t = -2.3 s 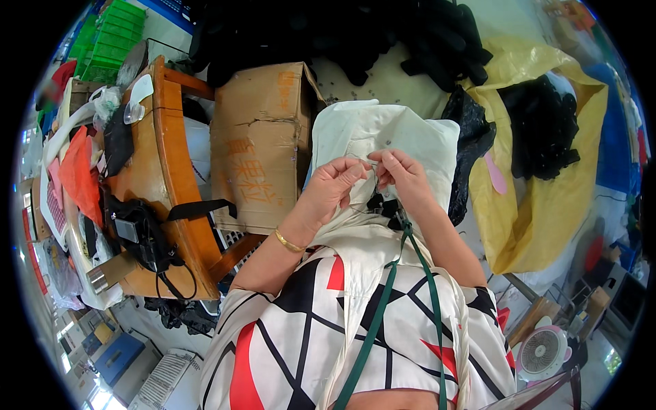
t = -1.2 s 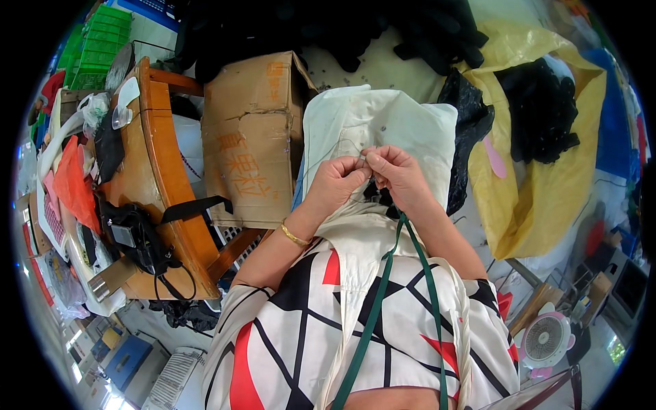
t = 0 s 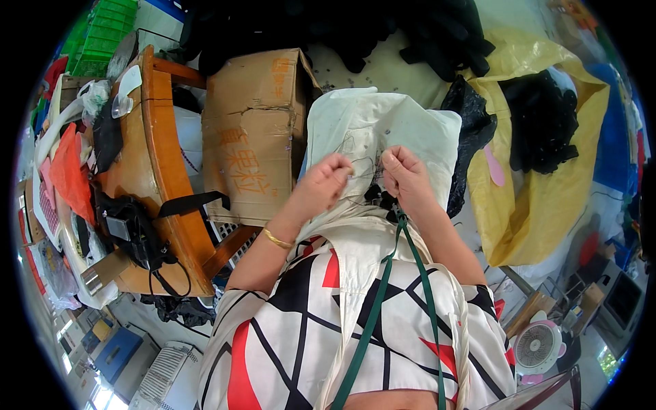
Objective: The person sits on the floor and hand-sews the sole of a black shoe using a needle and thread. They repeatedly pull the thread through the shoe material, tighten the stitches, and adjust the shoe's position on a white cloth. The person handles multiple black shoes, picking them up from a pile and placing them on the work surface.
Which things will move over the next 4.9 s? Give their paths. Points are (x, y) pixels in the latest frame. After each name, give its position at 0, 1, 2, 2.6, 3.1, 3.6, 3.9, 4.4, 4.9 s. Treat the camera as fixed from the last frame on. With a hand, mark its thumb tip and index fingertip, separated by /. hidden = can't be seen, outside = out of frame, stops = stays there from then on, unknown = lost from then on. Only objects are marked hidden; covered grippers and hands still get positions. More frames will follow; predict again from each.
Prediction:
needle with black thread: (364, 164) (348, 178) (347, 175) (349, 176) (352, 175) (352, 164) (352, 165) (357, 163) (358, 160)
left hand: (345, 167)/(348, 170) (347, 192)/(343, 193) (330, 155)/(334, 160) (332, 152)/(335, 159) (336, 151)/(341, 158) (336, 151)/(342, 155) (338, 153)/(345, 156) (349, 154)/(353, 160) (351, 151)/(354, 155)
right hand: (385, 154)/(382, 162) (347, 171)/(347, 173) (352, 184)/(353, 179) (359, 185)/(359, 180) (362, 183)/(365, 179) (363, 173)/(363, 170) (358, 174)/(358, 173) (363, 167)/(364, 170) (364, 164)/(365, 166)

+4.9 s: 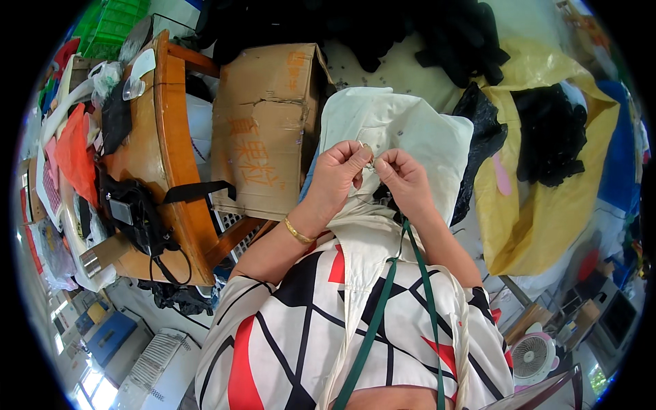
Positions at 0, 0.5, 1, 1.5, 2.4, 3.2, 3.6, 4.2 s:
left hand: (365, 150)/(368, 154) (366, 149)/(367, 161) (372, 153)/(371, 167) (368, 152)/(370, 164) (372, 154)/(374, 164) (377, 155)/(379, 165) (367, 152)/(370, 161) (369, 161)/(369, 160)
right hand: (377, 163)/(377, 166) (378, 163)/(374, 168) (382, 166)/(373, 172) (386, 163)/(377, 169) (386, 164)/(378, 170) (390, 168)/(382, 171) (383, 168)/(380, 171) (371, 174)/(378, 171)

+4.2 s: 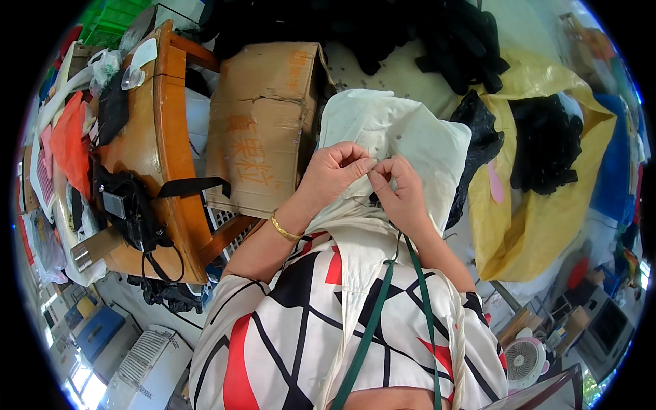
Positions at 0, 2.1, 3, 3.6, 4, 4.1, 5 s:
needle with black thread: (373, 164) (307, 200) (290, 158) (274, 180) (280, 179) (277, 183) (329, 144)
left hand: (370, 163)/(370, 163) (273, 169)/(281, 173) (235, 175)/(240, 179) (266, 177)/(272, 178) (269, 178)/(275, 179) (270, 178)/(274, 178) (264, 182)/(263, 186)
right hand: (372, 176)/(378, 173) (319, 213)/(327, 215) (352, 117)/(350, 114) (277, 184)/(283, 186) (278, 186)/(285, 189) (280, 181)/(288, 183) (488, 16)/(477, 16)

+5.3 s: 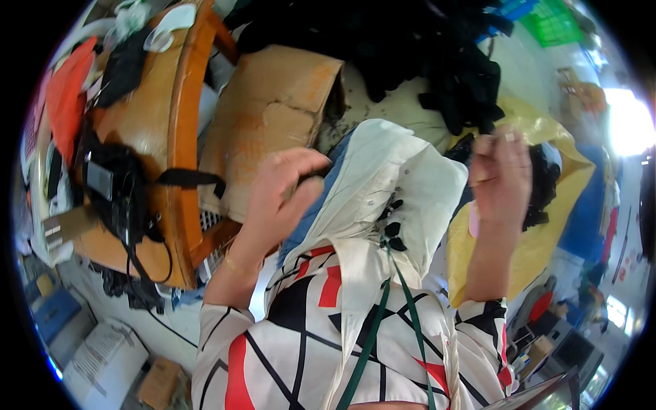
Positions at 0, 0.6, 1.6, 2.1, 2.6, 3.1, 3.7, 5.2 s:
needle with black thread: (410, 174) (440, 179) (427, 172) (417, 177) (414, 177) (442, 186) (432, 179) (442, 185)
small metal scissors: (383, 238) (383, 238) (383, 238) (383, 238) (383, 238) (378, 230) (390, 202) (386, 230)
left hand: (311, 196)/(318, 176) (434, 175)/(428, 192) (343, 144)/(336, 151) (329, 144)/(322, 152) (344, 156)/(340, 163) (387, 174)/(387, 179) (373, 172)/(373, 178) (387, 191)/(384, 194)
right hand: (508, 138)/(498, 133) (466, 171)/(456, 170) unknown

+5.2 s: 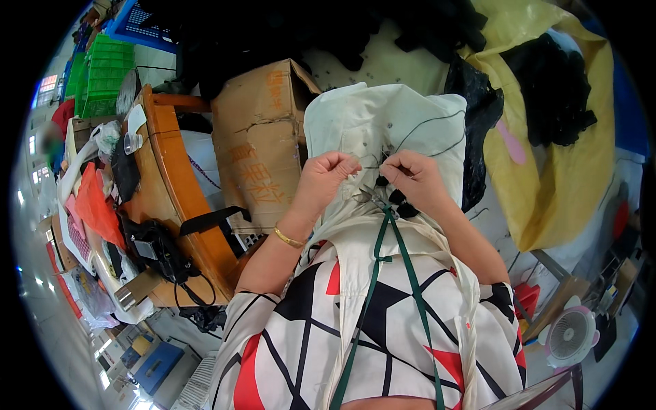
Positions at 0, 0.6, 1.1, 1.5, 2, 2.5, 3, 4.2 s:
needle with black thread: (415, 128) (424, 125) (429, 133) (433, 130) (425, 136) (417, 140) (418, 152) (439, 197)
small black fabric bow: (402, 204) (402, 204) (402, 204) (402, 204) (402, 204) (402, 204) (402, 204) (398, 154)
left hand: (356, 163)/(359, 165) (353, 159)/(357, 166) (373, 177)/(374, 188) (374, 182)/(365, 184) (372, 178)/(357, 178) (358, 175)/(345, 167) (340, 147)/(335, 145) (387, 132)/(378, 135)
right hand: (383, 172)/(384, 171) (375, 172)/(379, 169) (383, 172)/(388, 174) (381, 172)/(386, 171) (380, 171)/(383, 175) (392, 159)/(396, 165) (517, 155)/(511, 154) (486, 174)/(487, 170)

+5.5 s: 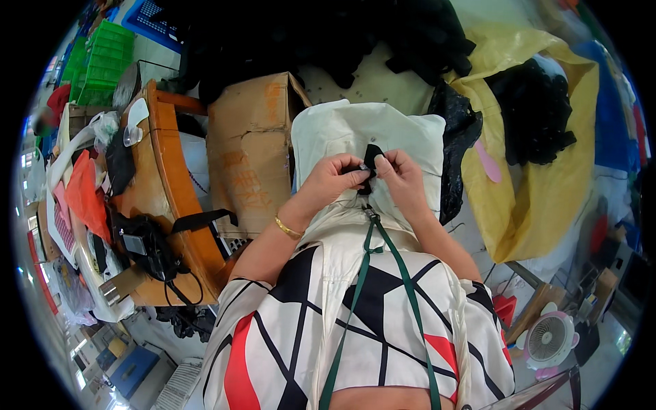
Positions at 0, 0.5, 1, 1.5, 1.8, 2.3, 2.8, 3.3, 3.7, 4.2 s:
needle with black thread: (410, 176) (418, 174) (390, 169) (398, 185) (403, 181) (407, 181) (414, 185) (413, 182) (415, 192) (441, 185)
small black fabric bow: (369, 165) (364, 197) (364, 181) (370, 195) (371, 201) (371, 205) (371, 206) (363, 199) (361, 202) (346, 177)
left hand: (367, 173)/(370, 171) (362, 199)/(368, 203) (357, 188)/(363, 184) (357, 203)/(367, 189) (357, 208)/(367, 196) (356, 212)/(367, 200) (360, 213)/(367, 200) (361, 213)/(364, 200) (364, 209)/(364, 200) (337, 181)/(339, 174)
right hand: (377, 160)/(378, 165) (371, 182)/(368, 182) (396, 173)/(394, 158) (388, 196)/(385, 193) (385, 203)/(378, 198) (384, 206)/(375, 203) (376, 207)/(376, 208) (369, 201)/(375, 197) (363, 222)/(363, 221) (587, 219)/(584, 228)

